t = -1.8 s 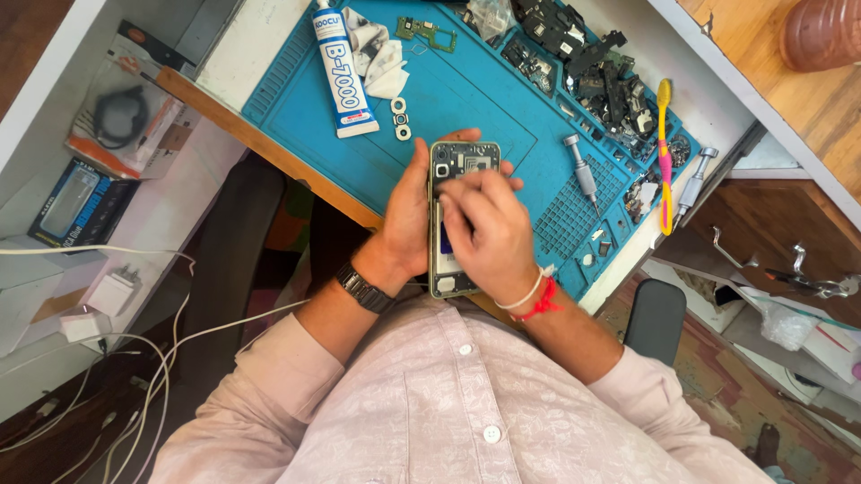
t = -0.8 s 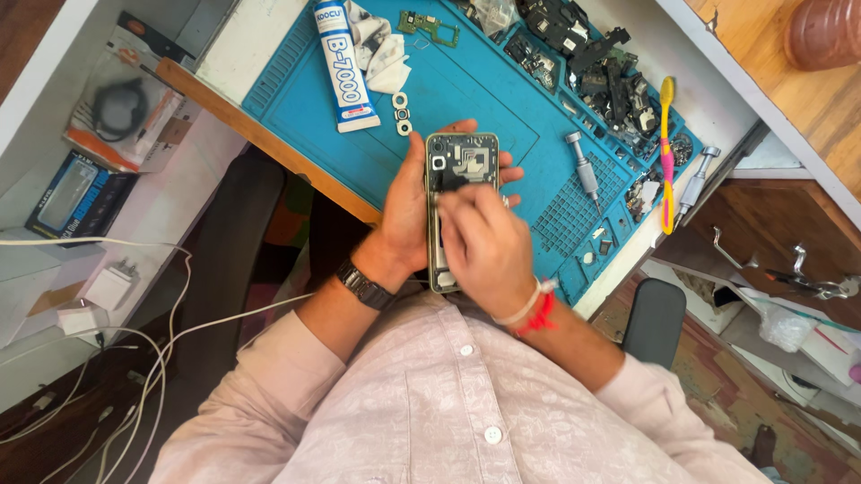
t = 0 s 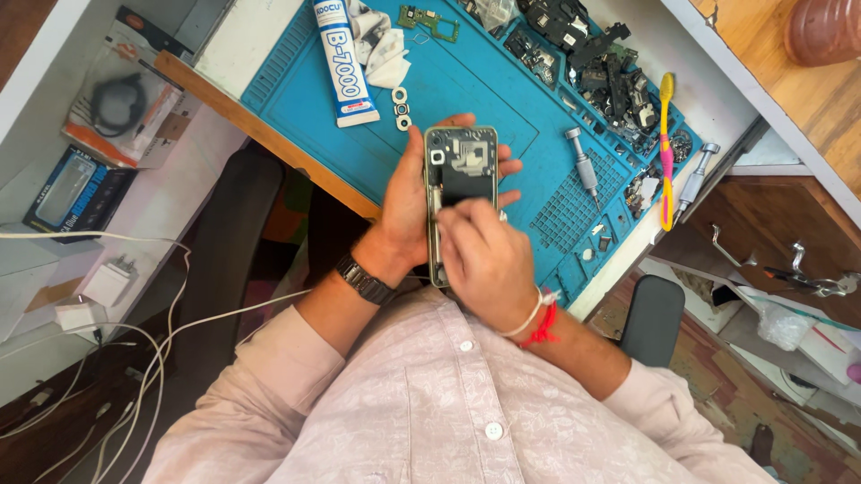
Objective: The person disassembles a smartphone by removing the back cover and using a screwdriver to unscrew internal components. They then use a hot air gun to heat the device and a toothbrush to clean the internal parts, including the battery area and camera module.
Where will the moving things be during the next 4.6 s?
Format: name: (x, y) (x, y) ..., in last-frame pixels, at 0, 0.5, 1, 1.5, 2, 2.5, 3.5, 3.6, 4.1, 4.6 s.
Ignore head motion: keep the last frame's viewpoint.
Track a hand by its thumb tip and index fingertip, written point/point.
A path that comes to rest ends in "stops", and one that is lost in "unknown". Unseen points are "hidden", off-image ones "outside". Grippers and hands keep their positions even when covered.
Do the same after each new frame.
left hand: (409, 125)/(473, 118) (401, 127)/(465, 116) (394, 123)/(454, 113) (396, 123)/(458, 113) (389, 122)/(449, 110) (391, 123)/(451, 112) (389, 124)/(451, 111) (386, 122)/(448, 111) (393, 121)/(456, 112) (397, 123)/(460, 113)
right hand: (443, 226)/(439, 208) (440, 212)/(437, 198) (438, 251)/(434, 237) (438, 231)/(436, 220) (445, 274)/(439, 261) (437, 242)/(435, 231) (437, 252)/(434, 242) (445, 278)/(437, 266) (437, 238)/(435, 227) (435, 241)/(433, 230)

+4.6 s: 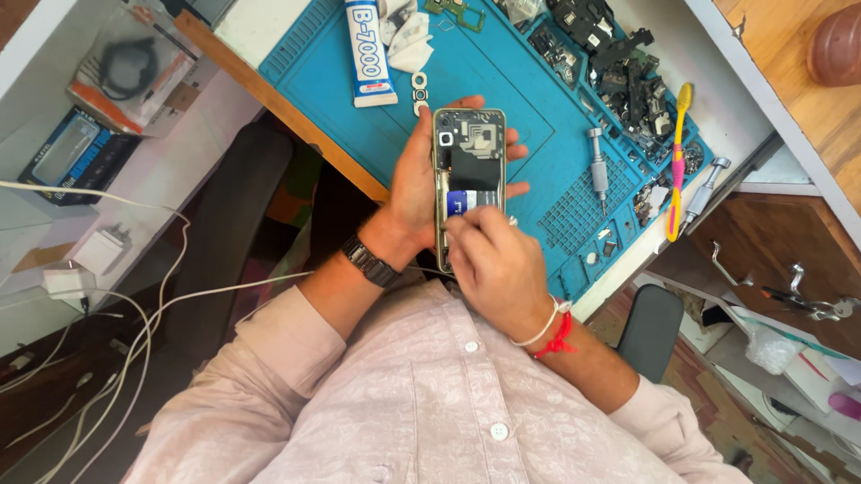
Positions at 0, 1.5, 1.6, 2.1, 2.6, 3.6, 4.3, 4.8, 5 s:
smartphone with back cover removed: (470, 188) (464, 203) (465, 206) (475, 206) (473, 212) (474, 209) (475, 208) (475, 211) (486, 212)
small metal razor blade: hidden hidden hidden hidden hidden hidden (556, 379) (590, 321) (562, 250)
left hand: (420, 107)/(483, 102) (442, 115)/(499, 132) (441, 117)/(499, 122) (436, 113)/(502, 122) (437, 118)/(505, 131) (444, 109)/(511, 126) (442, 109)/(511, 121) (440, 115)/(509, 123) (447, 115)/(519, 119)
right hand: (449, 228)/(449, 216) (465, 130)/(467, 115) (467, 149)/(467, 134) (459, 269)/(459, 257) (457, 278)/(459, 275) (477, 254)/(480, 243) (538, 391)/(537, 385) (583, 333)/(579, 316) (569, 244)/(576, 219)

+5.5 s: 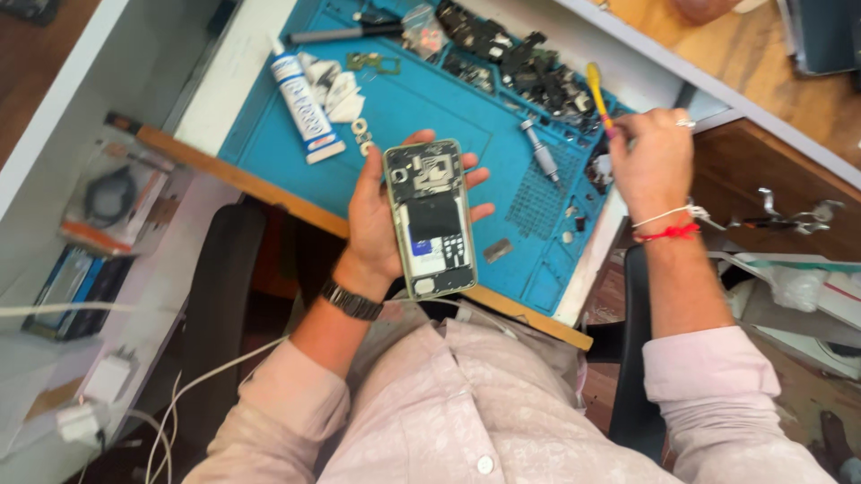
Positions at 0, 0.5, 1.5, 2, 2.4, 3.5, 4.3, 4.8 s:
smartphone with back cover removed: (430, 219) (426, 217) (430, 223) (426, 218) (426, 215) (426, 220) (422, 142) (441, 182)
yellow and pink toothbrush: (611, 129) (601, 134) (454, 224) (448, 342) (444, 342) (521, 274) (779, 251) (779, 251)
left hand: (371, 147)/(432, 133) (378, 146)/(431, 128) (388, 145)/(441, 127) (379, 142)/(436, 122) (376, 143)/(432, 125) (386, 144)/(444, 136) (393, 147)/(435, 141) (408, 131)/(449, 116)
right hand: (611, 131)/(616, 125) (601, 130)/(601, 117) (463, 249)/(415, 220) (467, 327)/(410, 324) (471, 312)/(418, 301) (533, 283)/(504, 262) outside outside

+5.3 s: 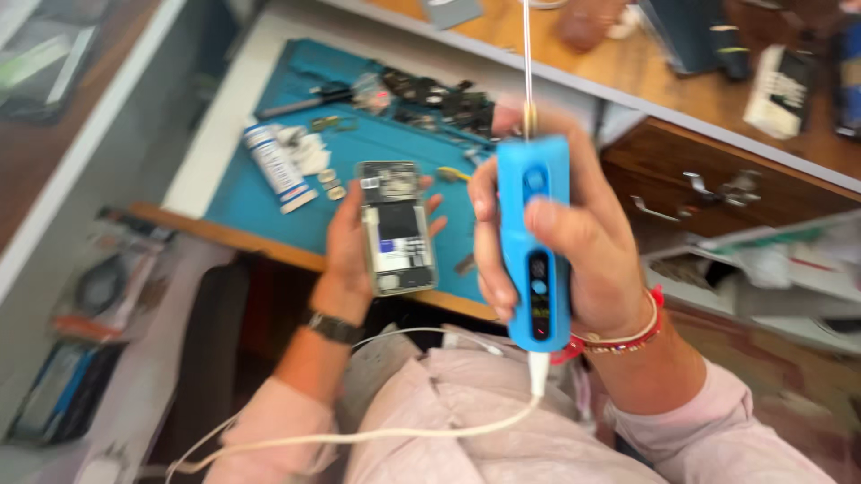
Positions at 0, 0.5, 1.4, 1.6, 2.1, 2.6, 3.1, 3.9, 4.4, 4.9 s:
smartphone with back cover removed: (397, 227) (402, 226) (468, 310) (532, 300) (551, 283) (532, 275) (528, 258) (458, 236) (457, 225) (461, 220)
blue corded electric tool with metal rod tip: (534, 239) (528, 318) (564, 321) (611, 315) (630, 306) (617, 297) (614, 288) (551, 290) (535, 289) (497, 310)
left hand: (353, 181)/(403, 175) (375, 188)/(420, 184) (376, 247)/(418, 292) (435, 304)/(420, 315) (440, 439)/(461, 401) (427, 370)/(459, 360) (449, 325)/(444, 264) (391, 200)/(446, 198) (394, 195)/(445, 188) (389, 188)/(443, 184)
right hand: (541, 208)/(515, 101) (501, 310)/(482, 251) (547, 316)/(519, 275) (621, 301)/(577, 260) (655, 282)/(604, 246) (638, 272)/(585, 236) (633, 255)/(585, 226) (531, 265)/(528, 228) (517, 263)/(510, 213) (472, 303)/(450, 247)

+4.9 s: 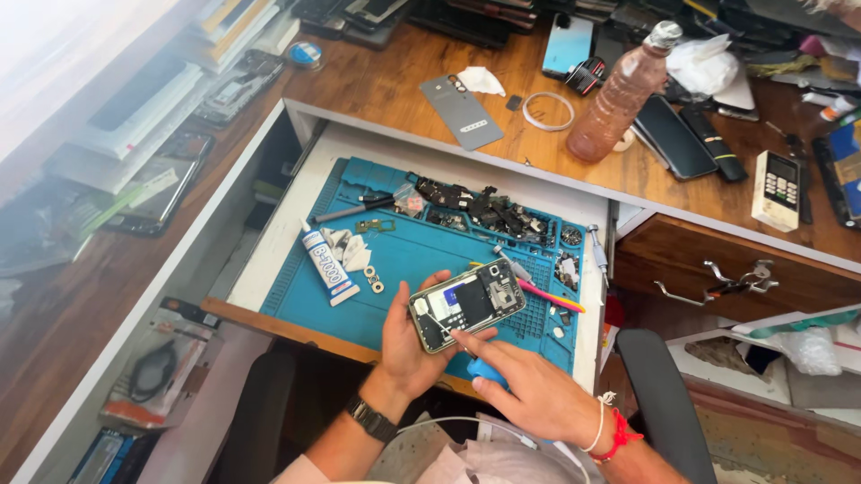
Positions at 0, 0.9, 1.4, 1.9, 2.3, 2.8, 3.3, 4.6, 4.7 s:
smartphone with back cover removed: (467, 305) (470, 313) (468, 313) (464, 311) (464, 311) (459, 305) (456, 305) (449, 301) (448, 302)
blue corded electric tool with metal rod tip: (504, 390) (486, 389) (486, 394) (485, 399) (479, 395) (476, 399) (476, 401) (465, 392) (465, 393)
left hand: (402, 280)/(449, 274) (409, 288)/(456, 284) (408, 285)/(454, 284) (405, 285)/(450, 284) (408, 288)/(450, 285) (405, 289)/(441, 283) (399, 288)/(438, 283) (394, 288)/(431, 279) (394, 287)/(430, 280)
right hand: (481, 384)/(457, 330) (469, 391)/(442, 334) (469, 397)/(443, 340) (468, 403)/(441, 344) (463, 399)/(437, 338) (459, 404)/(434, 343) (459, 404)/(433, 345) (448, 396)/(419, 336) (449, 396)/(419, 337)

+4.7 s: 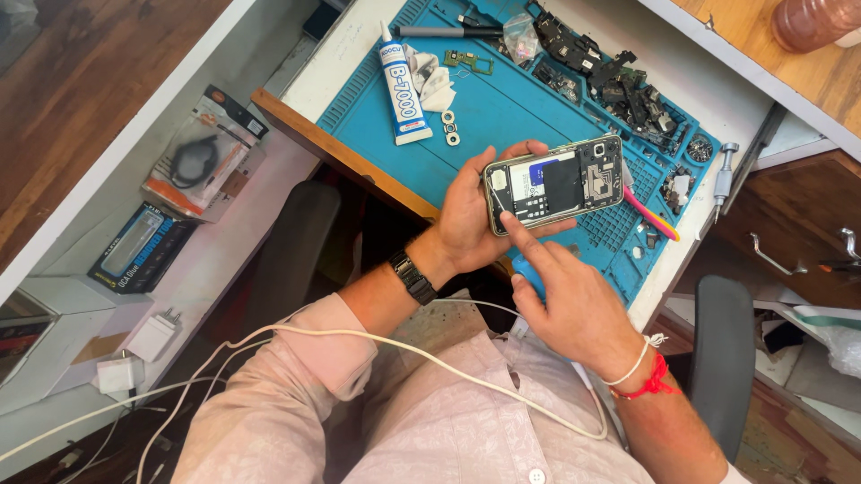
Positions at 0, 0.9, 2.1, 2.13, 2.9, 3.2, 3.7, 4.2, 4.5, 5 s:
blue corded electric tool with metal rod tip: (538, 288) (536, 280) (535, 279) (535, 279) (537, 279) (545, 291) (548, 303) (555, 319) (561, 325) (561, 326)
right hand: (517, 284)/(509, 212) (516, 278)/(509, 204) (515, 281)/(511, 205) (515, 280)/(511, 204) (518, 280)/(517, 203) (523, 294)/(518, 216) (526, 307)/(518, 229) (534, 320)/(515, 246) (541, 325)/(515, 253) (540, 327)/(513, 252)

